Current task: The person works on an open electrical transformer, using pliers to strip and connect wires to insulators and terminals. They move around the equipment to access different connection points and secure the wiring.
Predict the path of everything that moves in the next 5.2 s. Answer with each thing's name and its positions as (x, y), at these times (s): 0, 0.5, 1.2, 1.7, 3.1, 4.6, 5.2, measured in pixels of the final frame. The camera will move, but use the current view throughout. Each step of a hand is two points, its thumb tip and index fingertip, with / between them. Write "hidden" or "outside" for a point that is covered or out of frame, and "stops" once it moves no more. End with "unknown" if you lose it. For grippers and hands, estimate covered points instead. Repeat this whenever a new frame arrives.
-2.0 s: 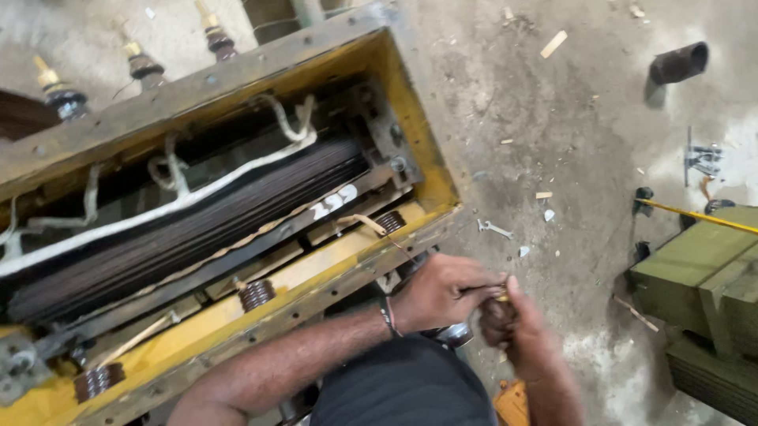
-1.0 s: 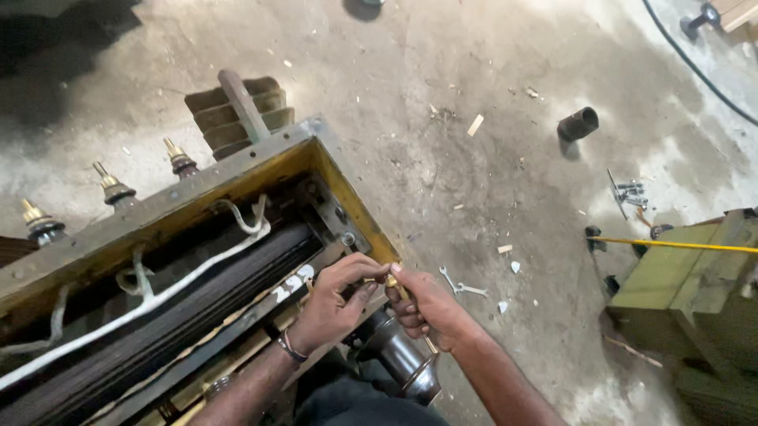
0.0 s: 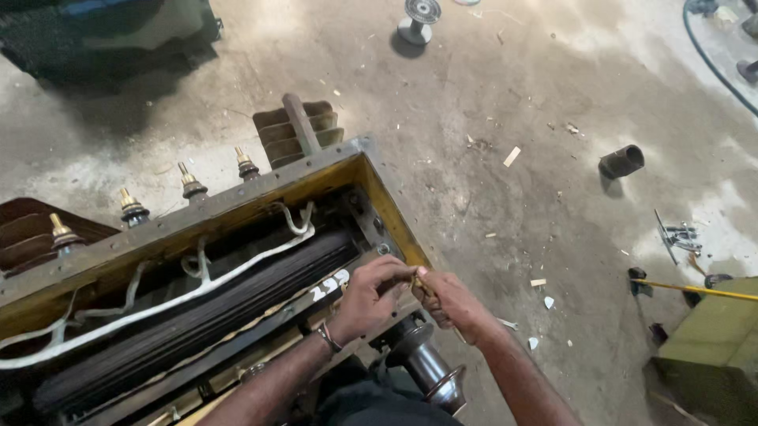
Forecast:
brass threaded terminal rod: (439, 310) (420, 289) (403, 294) (395, 287) (382, 287) (372, 277) (367, 300)
left hand: (400, 286)/(412, 270) (387, 291)/(410, 269) (381, 289)/(391, 272) (367, 291)/(383, 273) (358, 289)/(372, 270) (351, 272)/(357, 262) (348, 278)/(353, 261)
right hand: (423, 269)/(420, 295) (418, 264)/(415, 287) (395, 264)/(389, 287) (388, 268)/(384, 286) (379, 262)/(376, 281) (362, 261)/(364, 272) (387, 245)/(375, 250)

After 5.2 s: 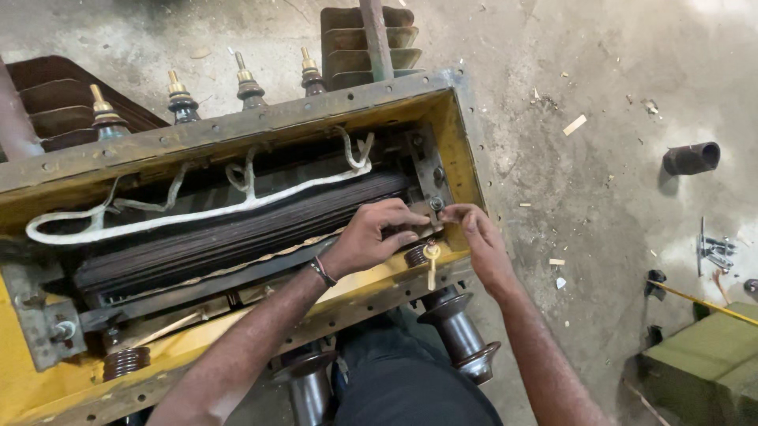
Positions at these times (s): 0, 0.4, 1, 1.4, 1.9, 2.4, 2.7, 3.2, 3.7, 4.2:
brass threaded terminal rod: (432, 266) (437, 255) (450, 268) (446, 271) (440, 241) (437, 242) (443, 272) (437, 273) (429, 251) (430, 244)
right hand: (466, 210)/(444, 210) (432, 237)/(430, 233) (440, 222)/(431, 238) (436, 218)/(432, 238) (430, 213)/(433, 224) (427, 223)/(431, 224) (431, 212)/(423, 236) (429, 209)/(423, 232) stops

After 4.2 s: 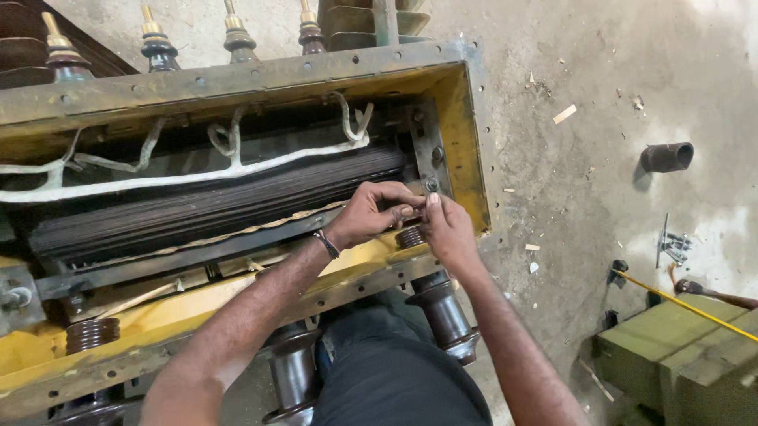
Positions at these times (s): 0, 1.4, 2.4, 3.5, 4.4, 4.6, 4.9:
brass threaded terminal rod: (429, 227) (427, 213) (392, 218) (394, 224) (382, 226) stops
left hand: (413, 209)/(423, 201) (418, 195)/(426, 186) (352, 248)/(347, 255) (364, 234)/(362, 244) (342, 247)/(344, 249) (353, 264)/(346, 260) (365, 263)/(361, 266)
right hand: (433, 191)/(424, 211) (432, 183)/(421, 198) (391, 224)/(391, 217) (406, 223)/(410, 221) (392, 231)/(392, 225) (397, 224)/(404, 223) (392, 227)/(397, 226)

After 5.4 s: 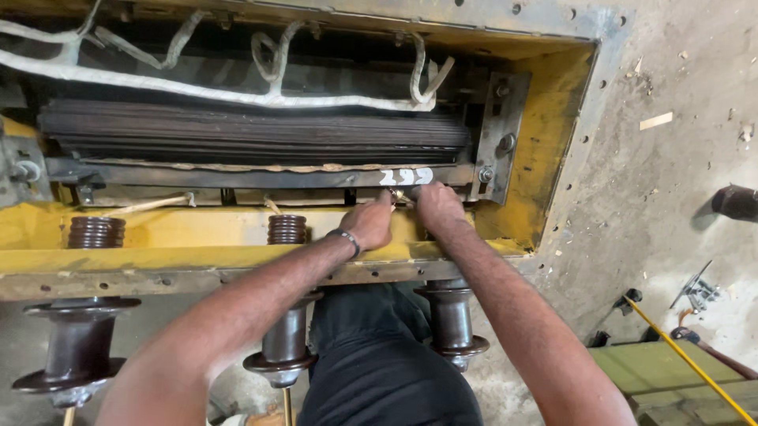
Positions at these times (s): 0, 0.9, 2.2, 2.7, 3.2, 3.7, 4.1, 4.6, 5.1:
brass threaded terminal rod: (411, 201) (415, 201) (411, 201) (415, 203) (409, 201) (412, 200) (419, 205) (423, 203) (427, 199)
left hand: (383, 229)/(380, 210) (384, 220)/(378, 206) (383, 215)/(390, 194) (380, 218)/(386, 207) (371, 215)/(384, 206) (371, 223)/(383, 205) (379, 227)/(389, 219) (384, 230)/(388, 226) (373, 214)/(384, 208)
right hand: (416, 204)/(412, 199) (418, 204)/(415, 199) (415, 202)/(411, 196) (419, 204)/(415, 198) (413, 204)/(422, 197) (416, 207)/(425, 199) (421, 209)/(413, 209) (430, 208)/(428, 205) (420, 193)/(421, 189)

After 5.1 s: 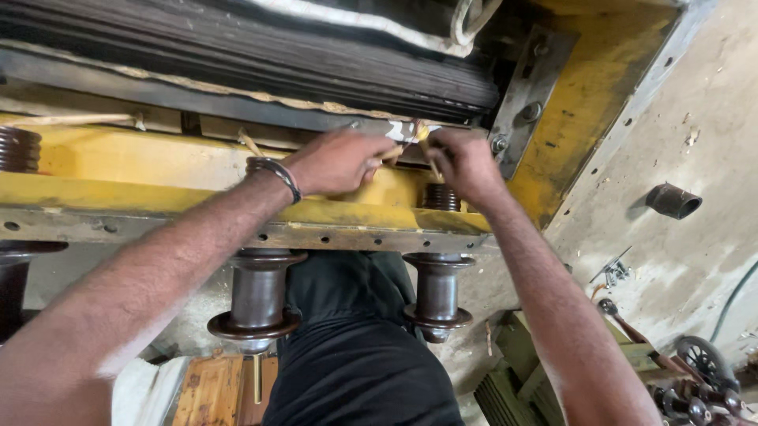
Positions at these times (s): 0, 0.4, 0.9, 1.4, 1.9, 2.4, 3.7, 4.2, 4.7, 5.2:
brass threaded terminal rod: (432, 161) (454, 152) (433, 154) (427, 160) (431, 159) (435, 165) (435, 163) (432, 160) (436, 164) (437, 177)
tan paper-insulated lead wire: (388, 155) (389, 168) (385, 156) (379, 158) (392, 167) (394, 164) (406, 165) (406, 158) (413, 167) (414, 166)
left hand: (373, 172)/(385, 166) (365, 190)/(364, 185) (367, 184)/(364, 179) (366, 180)/(361, 180) (377, 192)/(369, 187) (382, 182)/(381, 175) (393, 188)/(387, 182) (391, 183)/(388, 175) stops
right hand: (426, 153)/(427, 149) (455, 153)/(455, 146) (444, 162)/(446, 159) (437, 167)/(436, 160) (431, 159)/(436, 153) (444, 174)/(433, 160) (433, 169)/(429, 167) (430, 170)/(440, 165) (435, 170)/(439, 154) (434, 179)/(433, 165)

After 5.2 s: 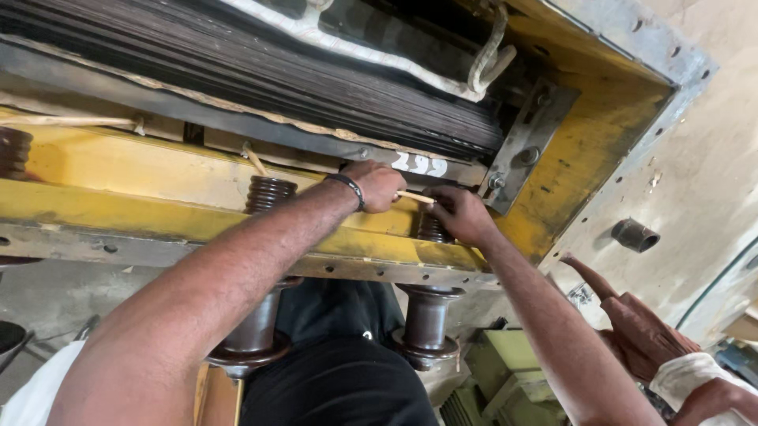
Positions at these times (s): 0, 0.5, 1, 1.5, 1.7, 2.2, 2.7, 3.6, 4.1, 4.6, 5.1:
tan paper-insulated lead wire: (412, 195) (413, 184) (413, 193) (406, 189) (391, 191) (404, 192) (409, 189) (425, 199) (427, 188) (424, 202) (431, 201)
left hand: (389, 204)/(391, 202) (391, 188)/(390, 187) (399, 195)/(390, 199) (390, 198)/(391, 190) (358, 217)/(388, 191) (368, 203)/(400, 192) (396, 200)/(403, 194) (413, 196)/(419, 197) (416, 190)/(423, 185) (417, 201)/(417, 195) (422, 205)/(426, 202)
right hand: (429, 209)/(428, 195) (433, 197)/(439, 198) (434, 205)/(436, 208) (438, 197)/(443, 208) (435, 198)/(442, 209) (444, 208)/(440, 194) (427, 200)/(433, 200) (438, 206)/(437, 204) (440, 197)/(448, 196) (432, 204)/(442, 200) (457, 213)/(460, 191)

